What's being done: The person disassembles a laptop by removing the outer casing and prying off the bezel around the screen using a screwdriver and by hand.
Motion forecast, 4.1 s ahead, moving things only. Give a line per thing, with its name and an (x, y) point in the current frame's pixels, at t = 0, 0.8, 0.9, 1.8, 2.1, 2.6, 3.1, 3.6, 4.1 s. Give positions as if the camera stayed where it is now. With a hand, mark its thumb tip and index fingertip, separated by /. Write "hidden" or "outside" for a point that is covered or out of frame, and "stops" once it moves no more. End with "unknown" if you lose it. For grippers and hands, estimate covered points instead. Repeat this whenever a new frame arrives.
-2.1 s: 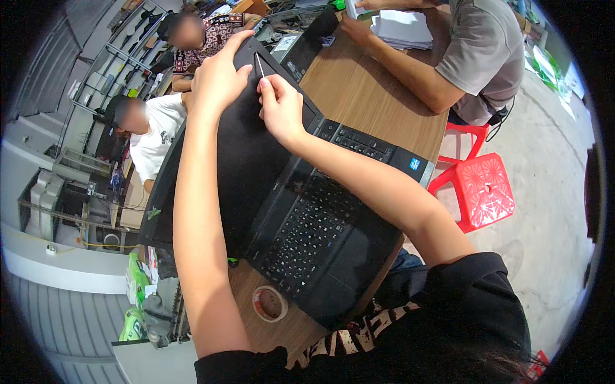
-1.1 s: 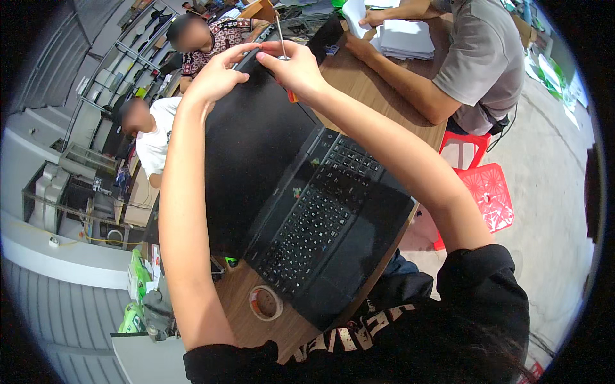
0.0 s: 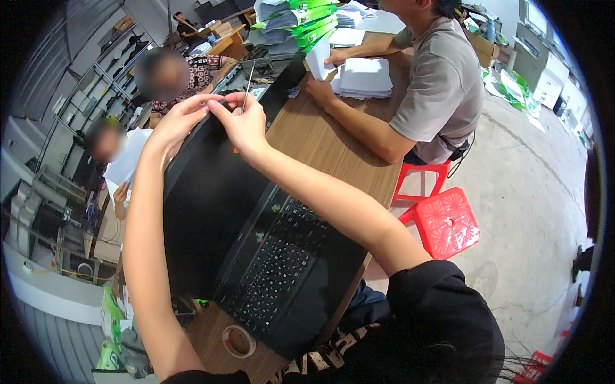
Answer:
orange-handled flat screwdriver: (243, 109) (241, 95) (240, 96) (249, 97) (253, 103) (258, 104) (278, 133) (276, 142) (285, 137)
left hand: (209, 107)/(219, 99) (212, 106)/(216, 109) (212, 106)/(217, 109) (216, 102)/(220, 113) (211, 103)/(210, 114) (215, 106)/(221, 118) (212, 107)/(221, 116) (213, 107)/(225, 120) (212, 102)/(220, 118)
right hand: (213, 102)/(228, 101) (219, 99)/(233, 102) (219, 99)/(234, 103) (225, 106)/(230, 103) (225, 116)/(236, 110) (229, 113)/(233, 109) (254, 144)/(262, 134) (265, 152)/(273, 144) (269, 149)/(273, 140)

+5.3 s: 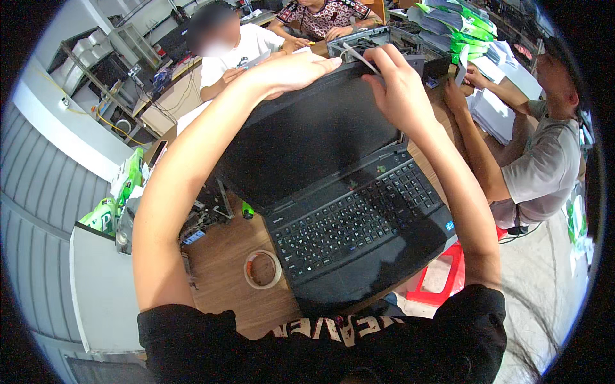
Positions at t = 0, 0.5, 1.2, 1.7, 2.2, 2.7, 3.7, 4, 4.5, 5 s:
orange-handled flat screwdriver: (378, 73) (384, 62) (386, 65) (393, 73) (386, 76) (370, 97) (449, 96) (426, 126) (417, 144) (422, 149)
black laptop screen bezel: (306, 137) (307, 135) (315, 134) (311, 132) (317, 131) (314, 134) (330, 135) (326, 133) (306, 136) (309, 141)
left hand: (336, 67)/(334, 79) (342, 64)/(322, 82) (360, 66)/(350, 75) (364, 65)/(355, 67) (359, 63)/(355, 72) (343, 67)/(350, 75) (341, 101)/(341, 66) (338, 101)/(337, 62) (389, 199)/(391, 171) (384, 192)/(386, 168)
right hand: (360, 75)/(367, 57) (350, 74)/(372, 59) (358, 84)/(375, 63) (370, 77)/(379, 64) (367, 70)/(376, 45) (350, 89)/(351, 64) (420, 86)/(427, 67) (401, 130)/(403, 119) (399, 147)/(405, 138) (401, 155)/(399, 150)

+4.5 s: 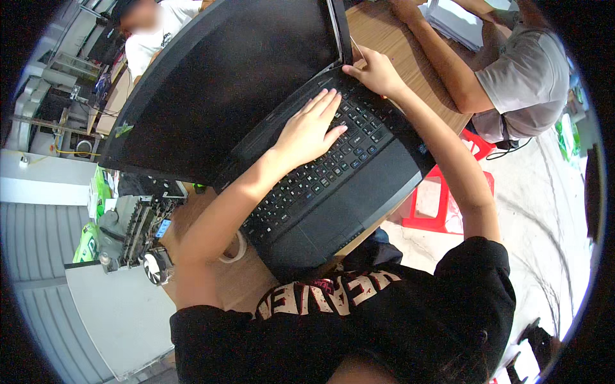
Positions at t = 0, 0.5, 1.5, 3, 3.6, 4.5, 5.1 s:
orange-handled flat screwdriver: (366, 60) (373, 64) (388, 78) (400, 65) (262, 152) (254, 158) (254, 152)
black laptop screen bezel: (235, 86) (238, 91) (244, 79) (236, 95) (244, 93) (245, 104) (236, 94)
left hand: (343, 129)/(338, 97) (336, 122)/(333, 94) (334, 132)/(333, 121) (197, 206)/(195, 202) (233, 183)/(210, 179) (238, 174)/(217, 166) (217, 187)/(209, 177)
right hand: (345, 68)/(350, 57) (348, 76)/(345, 72) (365, 91)/(365, 88) (372, 77)/(370, 61) (258, 149)/(244, 139) (249, 163)/(246, 155) (248, 164)/(246, 157)

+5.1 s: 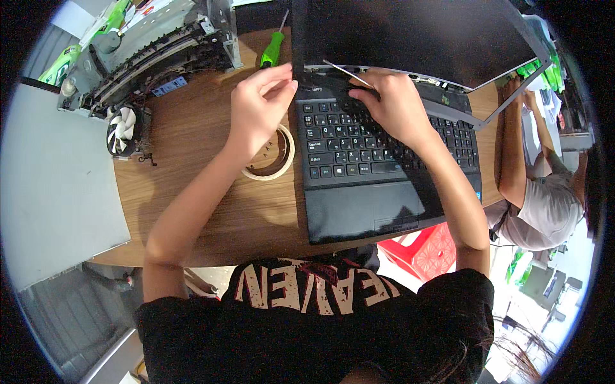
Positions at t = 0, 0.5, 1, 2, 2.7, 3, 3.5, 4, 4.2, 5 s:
orange-handled flat screwdriver: (371, 86) (344, 73) (333, 49) (347, 61) (352, 43) (365, 56) (368, 30) (400, 49) (374, 35) outside
black laptop screen bezel: (413, 34) (415, 27) (419, 32) (413, 30) (408, 25) (416, 31) (422, 17) (428, 36) (425, 22) (447, 32)
left hand: (294, 84)/(290, 67) (299, 73)/(290, 67) (293, 68)/(295, 64) (318, 72)/(312, 61) (315, 65)/(320, 49) (316, 64)/(321, 44) (310, 39)/(313, 27) (314, 38)/(311, 30) (316, 29)/(317, 11) outside
right hand: (356, 91)/(355, 83) (326, 73)/(329, 72) (296, 57)/(323, 65) (304, 75)/(331, 79) (301, 46)/(329, 55) (306, 64)/(340, 75) (303, 12)/(328, 27) (323, 30)/(352, 60) (306, 28)/(339, 54) outside/(342, 20)

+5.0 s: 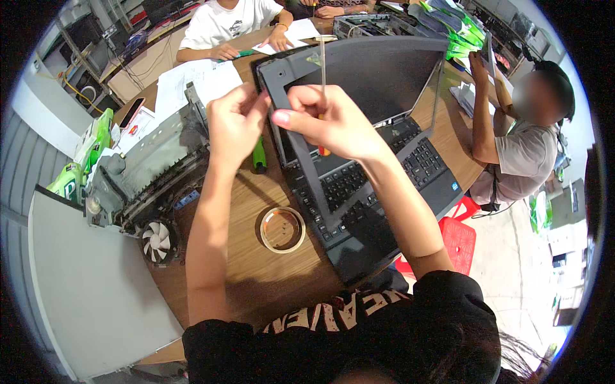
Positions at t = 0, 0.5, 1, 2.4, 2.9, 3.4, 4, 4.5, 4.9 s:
orange-handled flat screwdriver: (324, 101) (340, 104) (377, 58) (434, 73) (455, 134) (400, 108) (399, 93) (398, 73) (401, 91)
black laptop screen bezel: (365, 108) (372, 103) (358, 96) (335, 106) (330, 86) (398, 81) (386, 88) (366, 83) (379, 83)
left hand: (268, 91)/(265, 98) (275, 92)/(273, 92) (293, 93)/(284, 53) (248, 98)/(237, 96) (209, 98)/(194, 88) (316, 85)/(284, 56) (321, 135)/(304, 117) (351, 133)/(349, 119) (366, 143)/(347, 143)
right hand: (274, 119)/(305, 130) (287, 132)/(324, 136) (326, 69)/(328, 31) (388, 72)/(396, 42) (424, 134)/(430, 122) (358, 102)/(362, 99) (331, 79)/(322, 66) (380, 84)/(373, 61) (381, 69)/(386, 60)

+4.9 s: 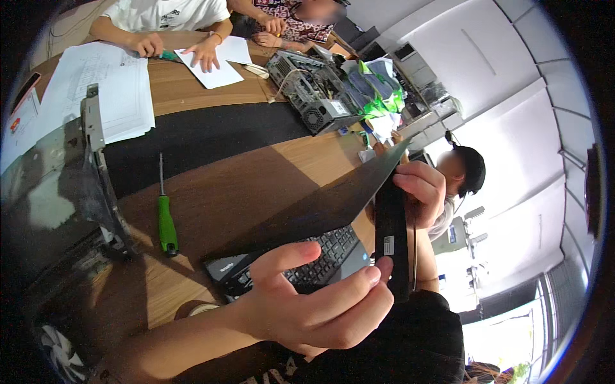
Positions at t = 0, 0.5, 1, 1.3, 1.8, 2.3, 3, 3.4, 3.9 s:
orange-handled flat screwdriver: (415, 230) (423, 221) (419, 195) (423, 186) (389, 159) (430, 166) (443, 169) (403, 183) (365, 197)
black laptop screen bezel: (392, 211) (381, 203) (292, 176) (336, 191) (337, 202) (350, 205) (355, 192) (336, 177) (340, 170)
left hand: (362, 274)/(376, 299) (333, 271)/(300, 279) (169, 274)/(171, 256) (271, 179)/(266, 134) (274, 160)/(260, 123) (303, 173)/(295, 128) (360, 160)/(383, 122) (376, 139)/(364, 122) (384, 132)/(368, 123)
right hand: (375, 176)/(396, 177) (370, 189)/(403, 164) (404, 170)/(411, 160) (403, 159)/(405, 145) (333, 149)/(330, 126) (360, 145)/(370, 108) (412, 139)/(419, 129) (330, 191)/(329, 177) (393, 128)/(382, 114)

